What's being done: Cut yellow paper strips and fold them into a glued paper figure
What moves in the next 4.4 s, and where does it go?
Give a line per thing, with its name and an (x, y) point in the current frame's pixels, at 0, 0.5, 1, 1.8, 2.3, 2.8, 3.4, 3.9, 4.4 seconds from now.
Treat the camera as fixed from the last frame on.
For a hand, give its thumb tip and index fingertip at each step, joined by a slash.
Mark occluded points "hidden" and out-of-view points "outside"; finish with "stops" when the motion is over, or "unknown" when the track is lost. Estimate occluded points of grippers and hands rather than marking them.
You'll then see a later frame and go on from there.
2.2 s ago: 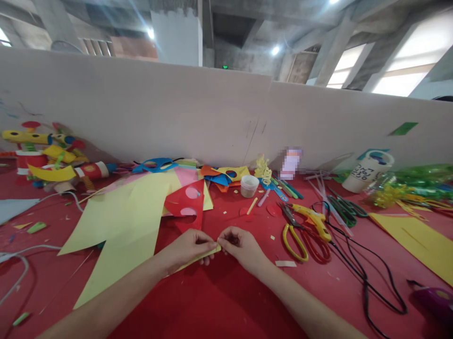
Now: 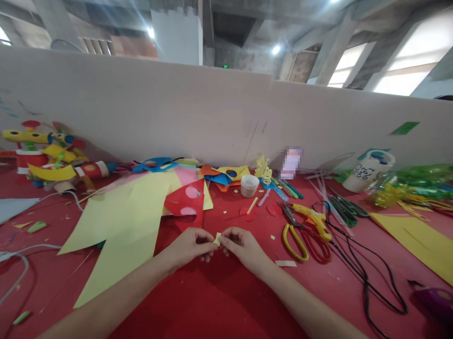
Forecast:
yellow paper strip: (217, 240) (217, 240) (217, 240) (218, 243) (218, 243) (218, 242) (217, 237) (180, 274) (191, 263)
left hand: (219, 247)/(215, 255) (219, 247)/(215, 254) (219, 246)/(216, 253) (220, 242)/(216, 257) (220, 246)/(216, 257) (220, 249)/(216, 255) (218, 243)/(216, 250) (221, 242)/(216, 251) (219, 239)/(219, 243)

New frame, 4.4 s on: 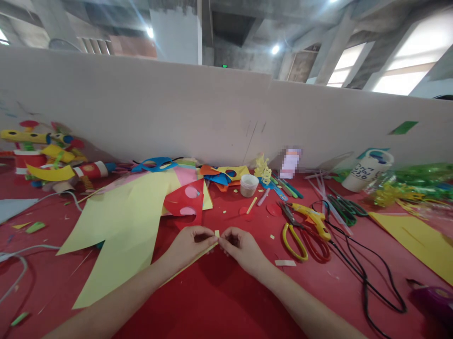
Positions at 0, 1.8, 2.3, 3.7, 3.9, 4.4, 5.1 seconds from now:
yellow paper strip: (191, 263) (168, 270) (165, 265) (166, 264) (164, 266) (167, 266) (189, 288)
yellow-handled scissors: (292, 233) (285, 228) (251, 255) (253, 258) (252, 257) (276, 248) (294, 230)
left hand: (218, 239)/(218, 243) (216, 227)/(211, 235) (212, 232)/(212, 236) (211, 238)/(210, 241) (211, 238)/(209, 241) (212, 234)/(212, 238) (224, 242)/(222, 247)
right hand: (218, 240)/(222, 245) (265, 225)/(269, 249) (236, 261)/(249, 269) (237, 267)/(253, 264) (238, 266)/(255, 264) (264, 260)/(277, 254) (285, 218)/(289, 221)

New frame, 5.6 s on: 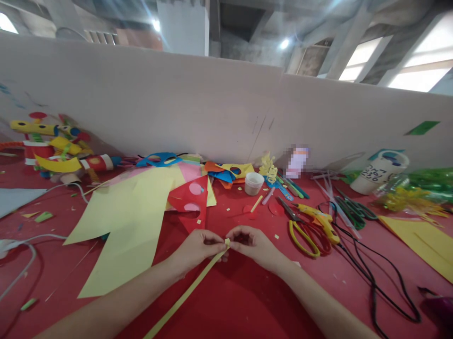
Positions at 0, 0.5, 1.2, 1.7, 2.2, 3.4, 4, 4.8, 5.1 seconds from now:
yellow paper strip: (191, 287) (183, 289) (184, 293) (185, 275) (188, 275) (200, 266) (207, 291) (219, 288) (237, 287)
left hand: (230, 247)/(229, 253) (232, 252)/(228, 257) (231, 249)/(229, 259) (227, 243)/(229, 257) (228, 246)/(229, 258) (227, 244)/(226, 249) (228, 245)/(227, 248) (226, 237)/(225, 243) (226, 238)/(226, 244)
right hand: (229, 244)/(228, 240) (228, 244)/(227, 243) (229, 247)/(227, 247) (233, 251)/(223, 250) (229, 243)/(228, 247) (230, 242)/(229, 244) (229, 241)/(228, 245) (231, 244)/(226, 244) (230, 242)/(230, 240)

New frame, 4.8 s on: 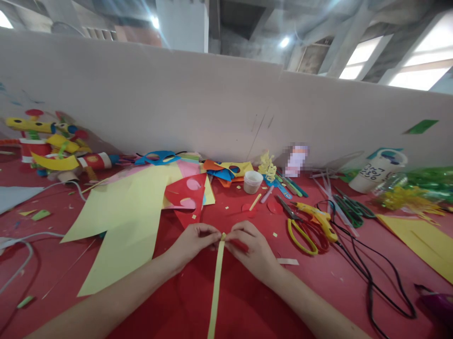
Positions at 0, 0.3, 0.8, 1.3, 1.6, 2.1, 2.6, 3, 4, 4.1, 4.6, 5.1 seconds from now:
yellow paper strip: (217, 285) (234, 285) (237, 287) (241, 283) (241, 283) (244, 281) (243, 269) (243, 277) (243, 279) (242, 278) (243, 275) (234, 256)
left hand: (224, 236)/(223, 241) (224, 237)/(224, 243) (225, 241)/(224, 246) (224, 244)/(225, 246) (227, 243)/(227, 246) (225, 244)/(226, 250) (226, 246)/(228, 252) (226, 244)/(226, 251) (228, 247)/(228, 253) (228, 247)/(228, 253) (226, 245)/(229, 251) (226, 242)/(228, 250)

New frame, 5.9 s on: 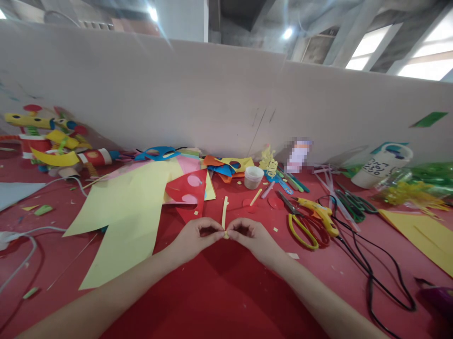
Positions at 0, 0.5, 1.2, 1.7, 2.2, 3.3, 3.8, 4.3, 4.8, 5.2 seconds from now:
yellow paper strip: (224, 218) (224, 224) (223, 227) stops
left hand: (225, 235)/(225, 237) (226, 235)/(222, 240) (227, 236)/(222, 247) (226, 238)/(225, 250) (226, 241)/(224, 251) (225, 239)/(222, 252) (225, 239)/(222, 253) (225, 240)/(222, 253) (224, 236)/(223, 247) (222, 235)/(221, 245)
right hand: (228, 233)/(228, 234) (228, 233)/(228, 228) (227, 233)/(226, 228) (226, 234)/(227, 229) (226, 235)/(225, 231) (225, 237)/(225, 232) (225, 236)/(225, 232) (225, 236)/(226, 232) (227, 234)/(225, 231) (226, 243)/(219, 239)

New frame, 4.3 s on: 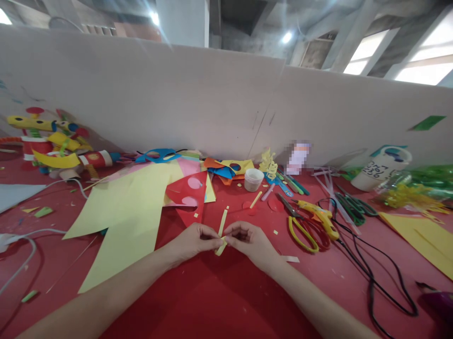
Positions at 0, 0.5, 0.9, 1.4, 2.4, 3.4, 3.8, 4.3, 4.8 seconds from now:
yellow paper strip: (221, 233) (221, 232) (222, 232) (222, 250) (213, 284) (227, 254) (232, 216) (231, 224) (228, 244)
left hand: (226, 242)/(222, 255) (224, 238)/(223, 250) (223, 237)/(221, 248) (224, 239)/(225, 247) (226, 248)/(223, 250) (223, 245)/(222, 246) (223, 244)/(224, 246) (224, 239)/(225, 244) (226, 238)/(225, 240)
right hand: (225, 239)/(226, 235) (227, 237)/(226, 233) (226, 246)/(219, 242) (228, 240)/(226, 242) (224, 242)/(224, 237) (226, 239)/(223, 240) (227, 238)/(224, 239) (228, 238)/(229, 239) (229, 236)/(232, 230)

